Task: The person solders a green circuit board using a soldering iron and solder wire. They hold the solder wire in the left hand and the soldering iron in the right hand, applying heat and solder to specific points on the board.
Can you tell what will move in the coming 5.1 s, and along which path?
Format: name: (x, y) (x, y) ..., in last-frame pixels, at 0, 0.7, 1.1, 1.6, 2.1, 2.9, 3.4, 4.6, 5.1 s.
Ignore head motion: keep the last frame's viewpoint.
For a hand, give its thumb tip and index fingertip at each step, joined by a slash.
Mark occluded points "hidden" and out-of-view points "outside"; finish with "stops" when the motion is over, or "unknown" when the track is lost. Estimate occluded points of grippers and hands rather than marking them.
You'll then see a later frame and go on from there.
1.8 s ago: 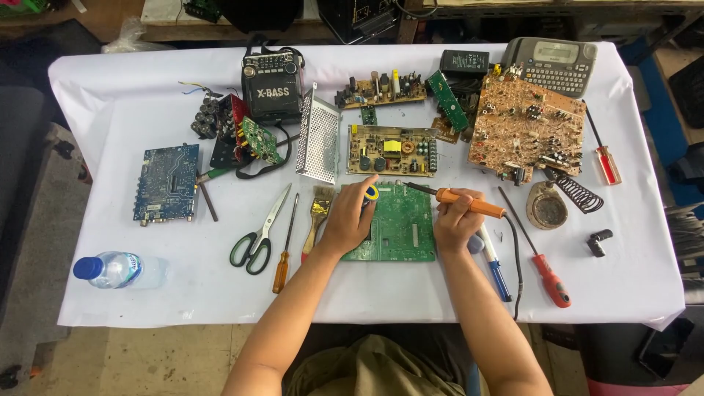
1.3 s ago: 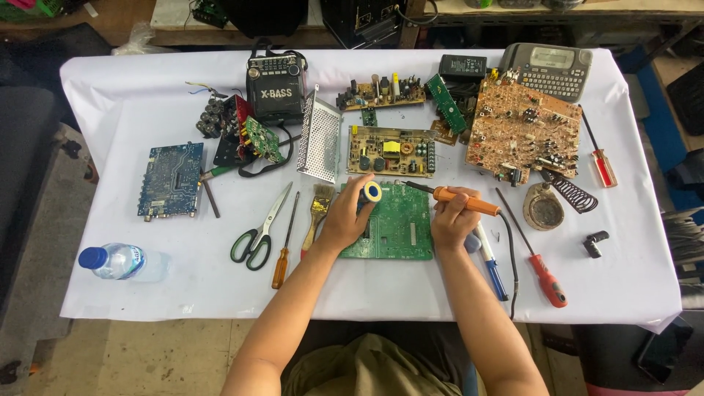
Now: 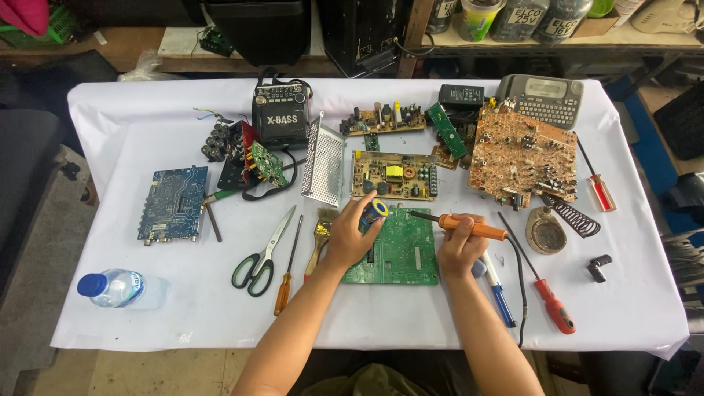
blue and yellow solder wire spool: (375, 210) (377, 215) (378, 216) (384, 220) stops
left hand: (384, 218)/(377, 193) (381, 221)/(379, 201) (382, 222)/(382, 202) (387, 224)/(390, 205) stops

